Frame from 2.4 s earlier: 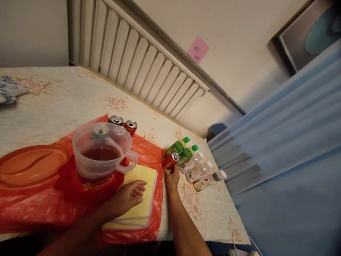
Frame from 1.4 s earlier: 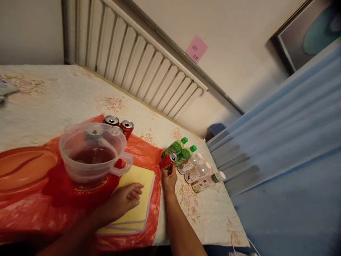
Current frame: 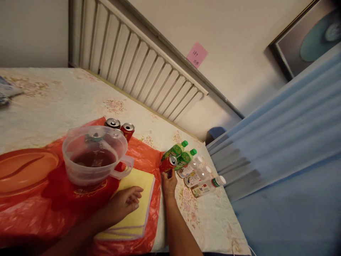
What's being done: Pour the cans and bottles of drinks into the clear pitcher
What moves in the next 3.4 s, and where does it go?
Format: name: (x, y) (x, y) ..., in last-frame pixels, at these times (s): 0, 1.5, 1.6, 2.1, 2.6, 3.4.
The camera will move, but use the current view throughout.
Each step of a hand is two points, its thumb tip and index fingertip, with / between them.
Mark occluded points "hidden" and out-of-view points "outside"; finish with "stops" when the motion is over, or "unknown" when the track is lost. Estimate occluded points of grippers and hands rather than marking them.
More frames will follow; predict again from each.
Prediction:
clear plastic pitcher: (94, 160) (94, 160) (94, 160) (94, 160) (94, 160) (97, 152)
red drink can: (127, 132) (128, 131) (133, 133) (150, 173) (120, 210) (96, 223)
left hand: (140, 204)/(143, 192) (128, 219)/(137, 204) (128, 218)/(138, 203) (132, 210)/(132, 178) (119, 231)/(134, 191) (83, 254)/(115, 203)
right hand: (164, 172)/(168, 166) (127, 133)/(132, 126) (132, 137)/(136, 127) (155, 176)/(158, 154) (128, 215)/(135, 180) (132, 139)/(139, 155)

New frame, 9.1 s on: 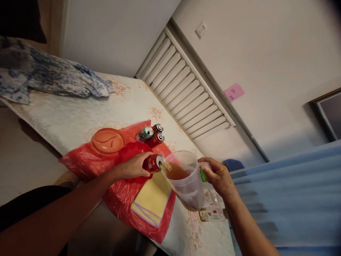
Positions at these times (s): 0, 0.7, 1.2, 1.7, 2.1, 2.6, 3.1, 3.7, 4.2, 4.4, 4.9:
clear plastic pitcher: (185, 179) (184, 179) (184, 179) (186, 175) (188, 160) (159, 149) (158, 150) stops
red drink can: (153, 163) (153, 163) (153, 163) (154, 166) (156, 182) (156, 196) (158, 194) (167, 190) (183, 194) (193, 195) (192, 188)
left hand: (151, 174)/(158, 157) (150, 174)/(157, 158) (150, 174)/(158, 158) (150, 177)/(158, 160) (145, 199)/(161, 174) (143, 214)/(160, 190) (146, 210)/(162, 188) (158, 202)/(170, 187) (166, 200)/(171, 181) (166, 203)/(171, 187) (165, 203)/(169, 191)
right hand: (199, 166)/(197, 164) (199, 166)/(197, 164) (199, 166)/(197, 164) (210, 163)/(209, 170) (214, 157)/(217, 169) (185, 151)/(185, 160) unknown

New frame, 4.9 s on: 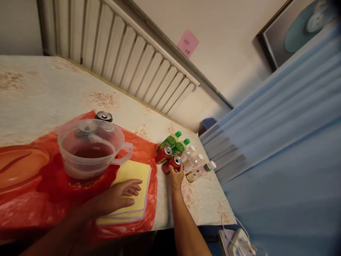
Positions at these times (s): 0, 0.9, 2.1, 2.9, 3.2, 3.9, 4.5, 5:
left hand: (135, 201)/(142, 183) (134, 201)/(141, 185) (135, 200)/(141, 185) (134, 201)/(141, 186) (134, 201)/(140, 187) (134, 200)/(140, 187) (131, 203)/(139, 191) (122, 209)/(131, 197)
right hand: (170, 165)/(176, 162) (166, 168)/(170, 166) (167, 155)/(167, 144) (169, 152)/(173, 145) (174, 166)/(178, 163) (166, 168)/(169, 166) (171, 172)/(173, 170) (122, 135)/(123, 127)

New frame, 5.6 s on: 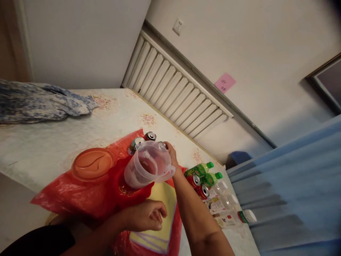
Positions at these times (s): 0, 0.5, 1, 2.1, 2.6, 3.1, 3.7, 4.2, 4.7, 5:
clear plastic pitcher: (147, 166) (147, 166) (147, 166) (147, 166) (146, 166) (169, 156) (186, 188) (183, 195) (182, 193) (181, 191)
red drink can with pull tab: (159, 149) (185, 179) (165, 205) (159, 206) (156, 215) (152, 204) (145, 179) stops
left hand: (158, 232)/(165, 219) (163, 218)/(165, 190) (159, 223)/(168, 193) (151, 226)/(161, 194) (146, 241)/(161, 201) (141, 228)/(157, 192) (142, 194)/(148, 171) stops
right hand: (157, 149)/(160, 147) (187, 181)/(190, 168) (169, 213)/(171, 191) (174, 189)/(174, 194) (171, 164)/(169, 175) (199, 146)/(201, 160) (210, 167)/(210, 173) (201, 176)/(199, 171) (197, 173)/(196, 168) (196, 170)/(194, 166)

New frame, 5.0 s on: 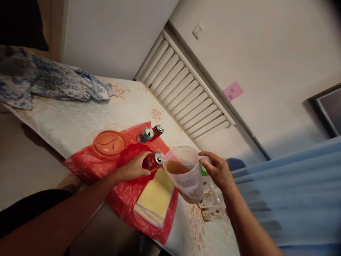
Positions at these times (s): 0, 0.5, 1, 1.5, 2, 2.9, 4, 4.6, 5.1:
clear plastic pitcher: (185, 174) (185, 172) (185, 172) (185, 173) (185, 173) (184, 173) (182, 172) (178, 154) (158, 149)
red drink can with pull tab: (153, 161) (153, 161) (153, 162) (153, 162) (153, 161) (153, 162) (153, 162) (158, 190) (159, 193)
left hand: (150, 172)/(154, 156) (150, 172)/(154, 157) (150, 171)/(155, 156) (150, 172)/(155, 156) (149, 172)/(155, 157) (149, 172)/(154, 157) (150, 173)/(155, 158) (146, 205)/(163, 181) (146, 210)/(162, 186)
right hand: (199, 160)/(198, 157) (198, 159)/(197, 156) (198, 159)/(197, 157) (198, 159)/(197, 156) (197, 159)/(196, 157) (196, 159)/(195, 157) (200, 161)/(197, 158) (205, 148)/(206, 159) (183, 148)/(185, 157)

